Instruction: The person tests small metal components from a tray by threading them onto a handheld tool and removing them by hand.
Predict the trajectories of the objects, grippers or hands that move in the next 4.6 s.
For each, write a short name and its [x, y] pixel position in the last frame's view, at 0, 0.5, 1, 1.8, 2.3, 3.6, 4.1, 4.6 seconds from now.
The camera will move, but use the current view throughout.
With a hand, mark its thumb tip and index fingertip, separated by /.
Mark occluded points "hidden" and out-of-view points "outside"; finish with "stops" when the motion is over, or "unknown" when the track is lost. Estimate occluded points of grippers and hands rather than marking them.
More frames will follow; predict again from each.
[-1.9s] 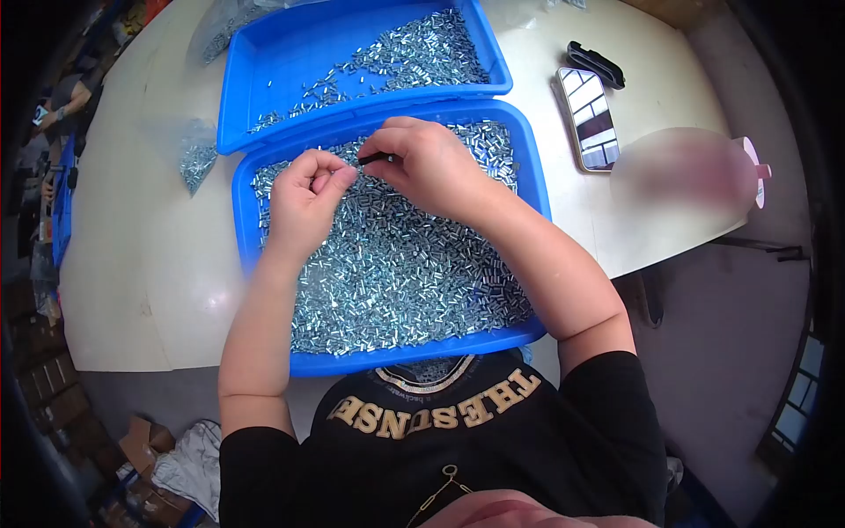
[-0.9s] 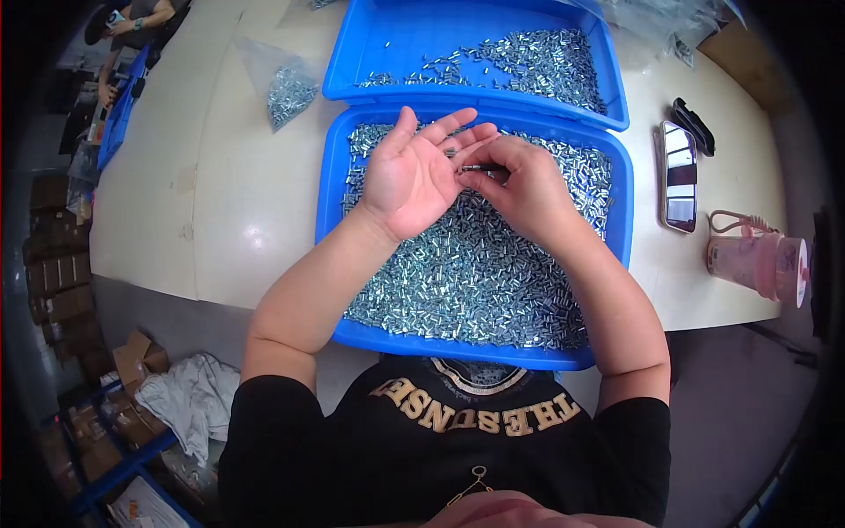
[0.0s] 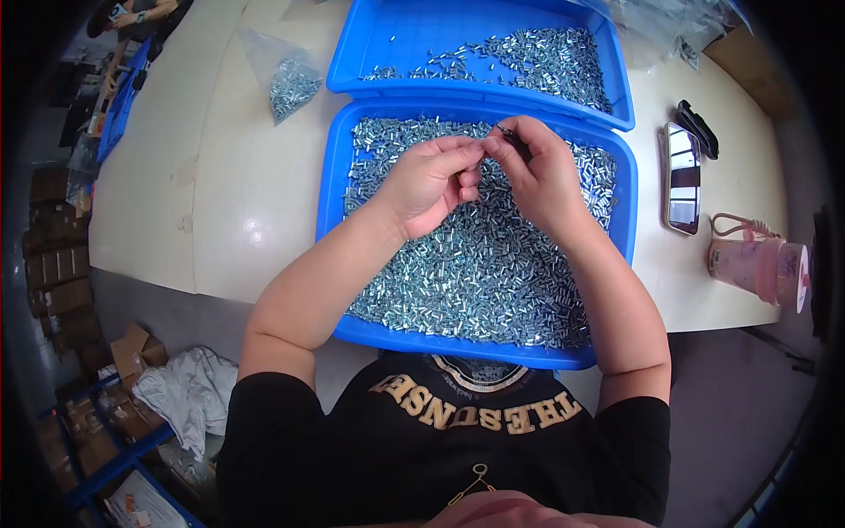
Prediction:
right hand: [491, 141]/[494, 138] [508, 147]/[515, 139] [503, 159]/[510, 149] [496, 157]/[508, 152] [497, 160]/[511, 155] [500, 160]/[503, 161] [497, 163]/[499, 162] [499, 162]/[499, 147]

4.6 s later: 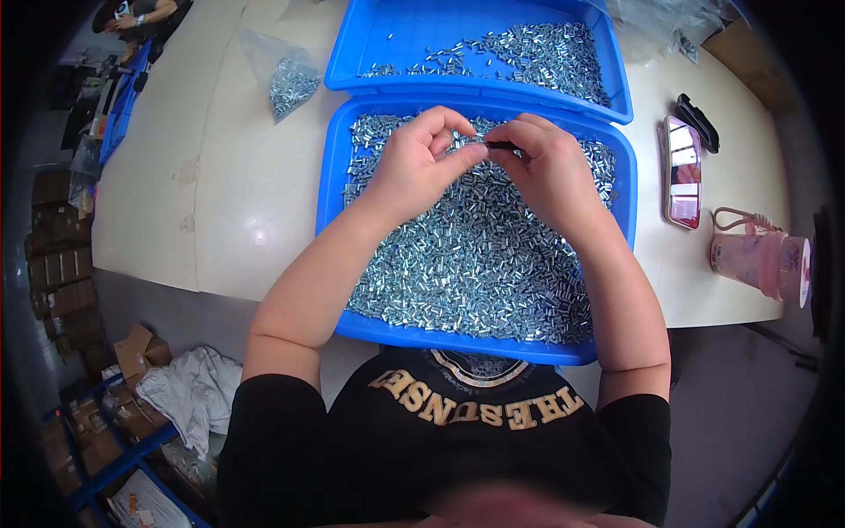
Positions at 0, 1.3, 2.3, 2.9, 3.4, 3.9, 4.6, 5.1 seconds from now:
black thread gauge tool: [508, 147] [502, 144] [508, 120] [506, 127] [517, 115] [515, 113] [495, 126] [496, 128]
small silver threaded sleeve: [478, 144] [476, 142] [472, 128] [471, 133] [468, 127] [464, 126] stops
left hand: [472, 135]/[472, 148] [475, 148]/[469, 138] [471, 139]/[468, 130] [474, 147]/[466, 134] [470, 133]/[462, 135] [449, 128]/[465, 115] [442, 114]/[457, 117] [449, 117]/[454, 115]
right hand: [495, 155]/[495, 141] [495, 154]/[499, 143] [518, 118]/[511, 104] [518, 106]/[515, 132] [525, 107]/[523, 121] [519, 110]/[520, 122] [495, 134]/[508, 130] [493, 128]/[503, 145]

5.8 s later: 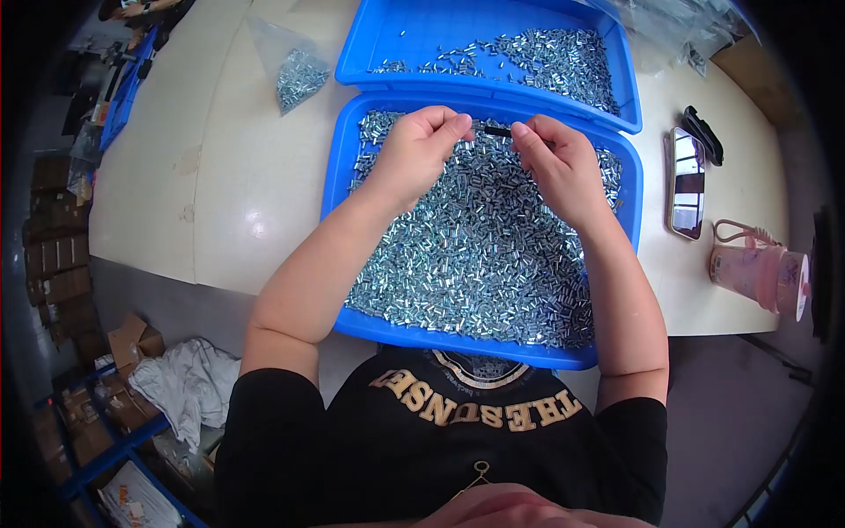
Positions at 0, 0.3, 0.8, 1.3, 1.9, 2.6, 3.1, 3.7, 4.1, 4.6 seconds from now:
black thread gauge tool: [507, 132] [506, 139] [515, 158] [523, 122] [517, 126] [509, 134] [505, 130] [502, 134] [500, 142] [501, 152]
small silver threaded sleeve: [471, 127] [477, 132] [491, 153] [483, 125] [476, 126] [479, 127] [478, 125] [478, 126] [481, 132] [489, 144]
left hand: [468, 119]/[475, 141] [475, 133]/[472, 136] [490, 154]/[484, 152] [475, 124]/[482, 135] [474, 124]/[482, 137] [476, 134]/[474, 124] [476, 128]/[474, 124] [475, 128]/[469, 125] [479, 133]/[475, 131] [486, 148]/[485, 141]
right hand: [516, 124]/[517, 150] [513, 142]/[513, 153] [513, 167]/[516, 158] [530, 124]/[525, 115] [528, 125]/[522, 117] [502, 153]/[506, 154] [524, 113]/[513, 139] [502, 136]/[505, 147] [498, 150]/[506, 156] [503, 145]/[498, 169]

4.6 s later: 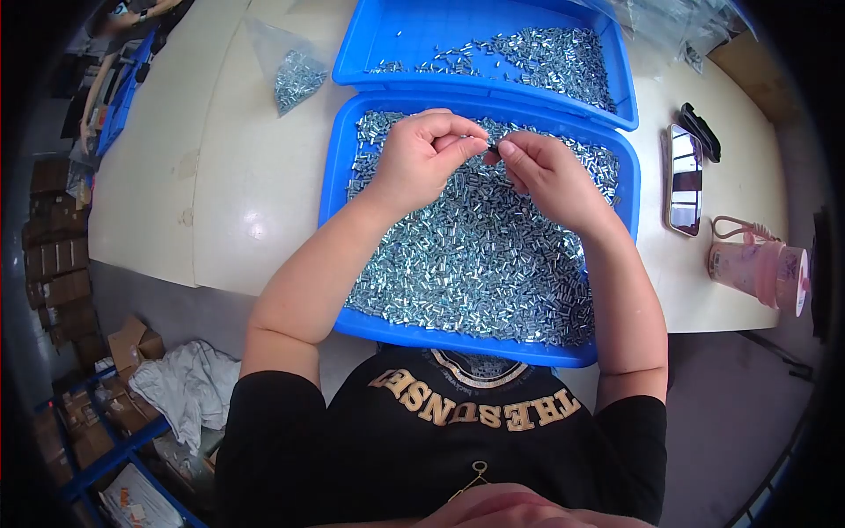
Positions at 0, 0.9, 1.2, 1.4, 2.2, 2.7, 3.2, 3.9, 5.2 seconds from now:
black thread gauge tool: [498, 150] [516, 154] [519, 151] [519, 151] [524, 148] [525, 141] [525, 143] [522, 144] [500, 151]
small silver threaded sleeve: [486, 143] [489, 147] [488, 146] [487, 145] hidden hidden [468, 138] [486, 140] [488, 148]
left hand: [482, 146]/[482, 139] [483, 150]/[474, 148] [483, 150]/[474, 143] [485, 155]/[474, 146] [470, 127]/[466, 156] [459, 123]/[479, 123] [464, 128]/[487, 132] [482, 141]/[479, 139] [485, 153]/[481, 147]
right hand: [500, 143]/[495, 167] [500, 161]/[509, 154] [503, 159]/[512, 149] [503, 159]/[512, 149] [506, 157]/[517, 142] [507, 144]/[519, 132] [506, 147]/[518, 135] [509, 152]/[515, 140] [498, 159]/[506, 158]

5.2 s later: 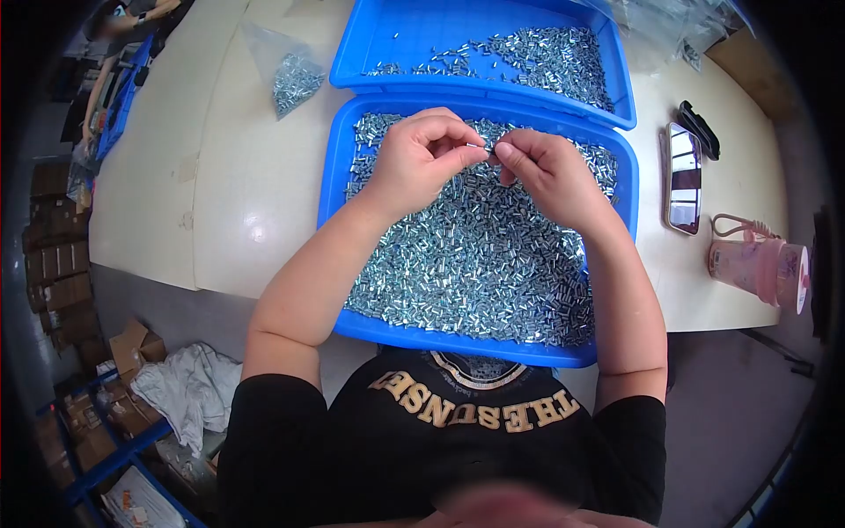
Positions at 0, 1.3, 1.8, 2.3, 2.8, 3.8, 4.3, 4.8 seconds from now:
black thread gauge tool: [496, 152] [495, 151] [502, 156] [516, 153] [519, 151] [528, 142] [528, 145] [512, 130]
left hand: [481, 154]/[477, 148] [482, 153]/[476, 149] [484, 165]/[483, 155] [483, 154]/[481, 152] [485, 156]/[477, 147] [460, 186]/[456, 181] [440, 212]/[436, 203] [478, 160]/[473, 148]
right hand: [495, 160]/[503, 159] [497, 155]/[502, 155] [504, 153]/[503, 157] [504, 164]/[505, 151] [504, 160]/[509, 147] [506, 143]/[513, 133] [504, 146]/[510, 136] [517, 126]/[517, 124]

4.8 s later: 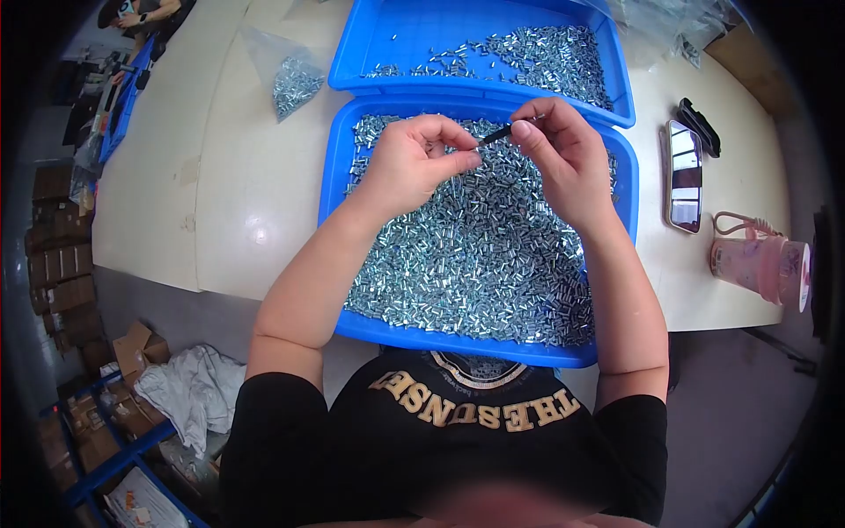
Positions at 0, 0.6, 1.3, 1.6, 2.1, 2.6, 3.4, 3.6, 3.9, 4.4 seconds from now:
black thread gauge tool: [508, 129] [508, 130] [499, 140] [504, 138] [516, 128] [516, 123] [515, 128] [514, 176] [572, 336] [597, 373]
small silver threaded sleeve: [477, 149] [471, 141] [467, 140] [470, 139] [470, 135] [452, 152] hidden hidden hidden hidden
left hand: [476, 160]/[471, 148] [471, 149]/[465, 138] [467, 151]/[463, 128] [469, 150]/[465, 133] [469, 137]/[464, 139] [450, 127]/[471, 116] [457, 133]/[473, 124] [469, 137]/[467, 145] [475, 152]/[473, 147] [470, 144]/[474, 134]
right hand: [514, 126]/[514, 124] [522, 122]/[523, 123] [505, 126]/[521, 163] [511, 116]/[519, 155] [513, 127]/[517, 132] [512, 130]/[516, 126] [509, 134]/[515, 127] [532, 190]/[543, 183] [540, 360]/[582, 375] [543, 404]/[546, 414]

